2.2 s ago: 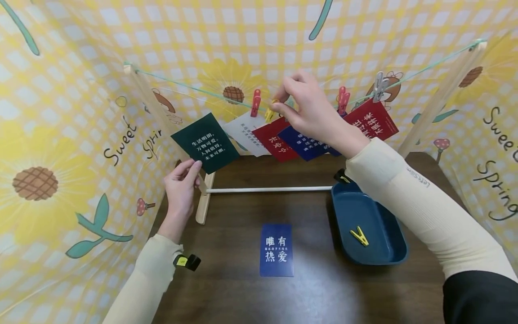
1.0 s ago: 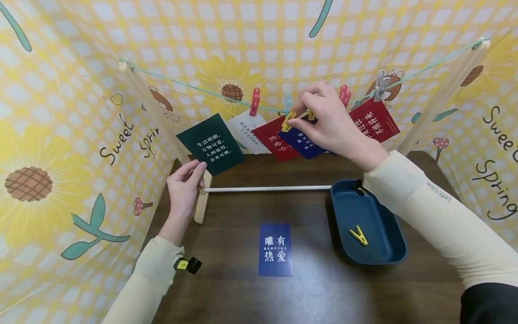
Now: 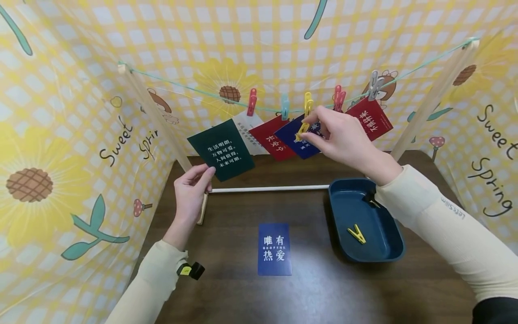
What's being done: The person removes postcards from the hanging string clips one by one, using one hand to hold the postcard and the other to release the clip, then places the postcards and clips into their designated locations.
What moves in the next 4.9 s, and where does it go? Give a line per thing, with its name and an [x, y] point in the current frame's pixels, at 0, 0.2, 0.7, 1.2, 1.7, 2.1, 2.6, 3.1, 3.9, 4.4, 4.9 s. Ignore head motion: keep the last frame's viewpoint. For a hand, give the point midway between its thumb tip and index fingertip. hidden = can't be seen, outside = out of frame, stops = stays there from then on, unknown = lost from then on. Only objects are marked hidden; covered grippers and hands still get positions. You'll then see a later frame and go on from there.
dark green postcard: [221, 150] [224, 152] [230, 157] [232, 159] [237, 160] [239, 162] [239, 164] [238, 165] [243, 171] [246, 176] [250, 183]
yellow clothespin: [303, 131] [305, 134] [310, 139] [314, 145] [321, 150] [327, 154] [332, 162] [331, 167] [332, 177] [337, 182] [345, 190]
left hand: [207, 167] [208, 168] [214, 172] [216, 174] [220, 175] [221, 177] [221, 178] [221, 180] [225, 186] [228, 190] [231, 196]
right hand: [294, 132] [297, 135] [300, 142] [306, 148] [312, 152] [317, 156] [322, 163] [324, 168] [324, 175] [328, 180] [334, 187]

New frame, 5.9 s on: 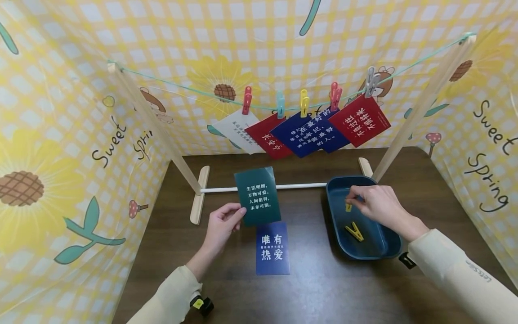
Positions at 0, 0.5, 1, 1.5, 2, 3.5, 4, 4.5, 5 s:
dark green postcard: [257, 196] [264, 203] [269, 213] [269, 215] [271, 220] [271, 241] [270, 244] stops
yellow clothespin: [350, 205] [354, 211] [357, 216] [359, 219] [361, 220] [365, 225] stops
left hand: [237, 208] [241, 214] [247, 221] [247, 223] [249, 229] [251, 243] [248, 244] [248, 247] [248, 249]
right hand: [337, 201] [342, 206] [345, 210] [347, 210] [349, 210] [350, 216] stops

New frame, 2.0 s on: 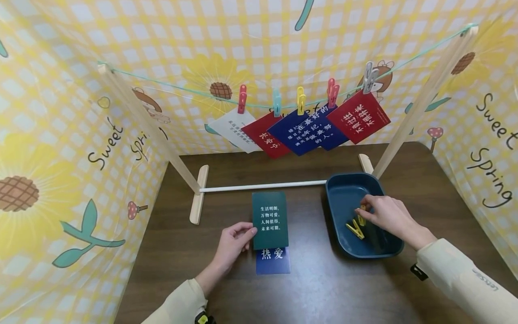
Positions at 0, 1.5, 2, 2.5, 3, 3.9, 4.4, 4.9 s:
dark green postcard: [270, 220] [271, 240] [270, 243] [271, 243] [271, 245] stops
yellow clothespin: [361, 218] [365, 223] [365, 224] [366, 225] [365, 227] [369, 230] stops
left hand: [248, 228] [251, 243] [248, 244] [247, 246] [248, 249] stops
right hand: [349, 208] [351, 214] [350, 216] stops

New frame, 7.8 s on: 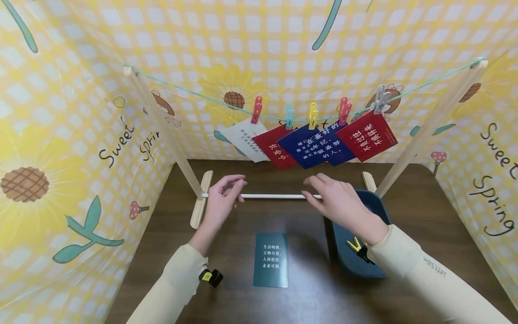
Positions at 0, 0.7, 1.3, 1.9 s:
left hand: [236, 179] [230, 161] [229, 150] [231, 148]
right hand: [295, 190] [289, 148] [270, 110] [249, 100]

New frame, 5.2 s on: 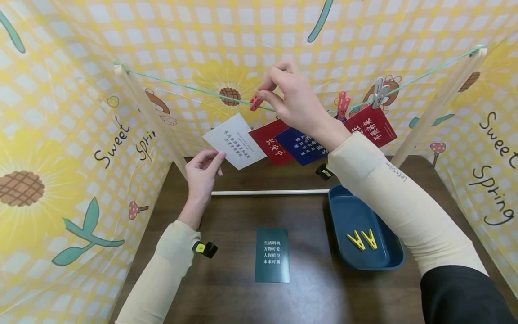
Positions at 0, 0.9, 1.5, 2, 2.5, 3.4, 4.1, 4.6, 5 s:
white postcard: [235, 141] [233, 145] [231, 147] [234, 151] [235, 153] [238, 156] [243, 163] [243, 165] [245, 168]
red clothespin: [257, 102] [260, 104] [268, 110] [275, 119] [279, 124] [287, 138] [293, 147] [296, 152] [301, 157]
left hand: [215, 154] [211, 157] [210, 160] [212, 163] [214, 164] [216, 168] [220, 172] [220, 175] [222, 177]
right hand: [251, 94] [257, 97] [264, 106] [270, 115] [274, 125] [279, 137] [286, 147] [290, 152] [293, 156]

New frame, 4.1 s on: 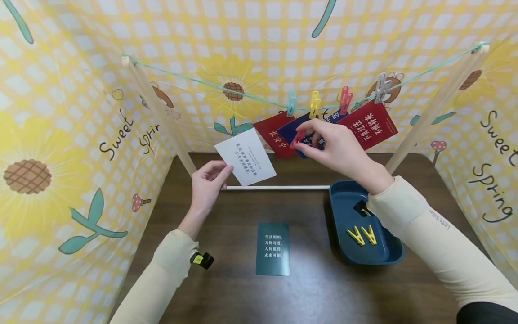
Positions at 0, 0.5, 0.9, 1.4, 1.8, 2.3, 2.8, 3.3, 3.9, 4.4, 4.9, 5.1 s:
white postcard: [245, 157] [245, 160] [247, 162] [250, 166] [253, 169] [253, 171] [253, 172] [254, 177] [257, 182] stops
red clothespin: [295, 141] [299, 147] [303, 152] [309, 156] [314, 159] [317, 164] [319, 166] [321, 171] [324, 175] [326, 173] [331, 178] [332, 180]
left hand: [223, 166] [222, 169] [224, 171] [227, 174] [230, 177] [230, 179] [229, 180] [230, 183] [233, 187] stops
right hand: [289, 141] [292, 146] [295, 150] [300, 156] [305, 159] [308, 164] [311, 167] [311, 170] [314, 174] [320, 173] [321, 178] [323, 179]

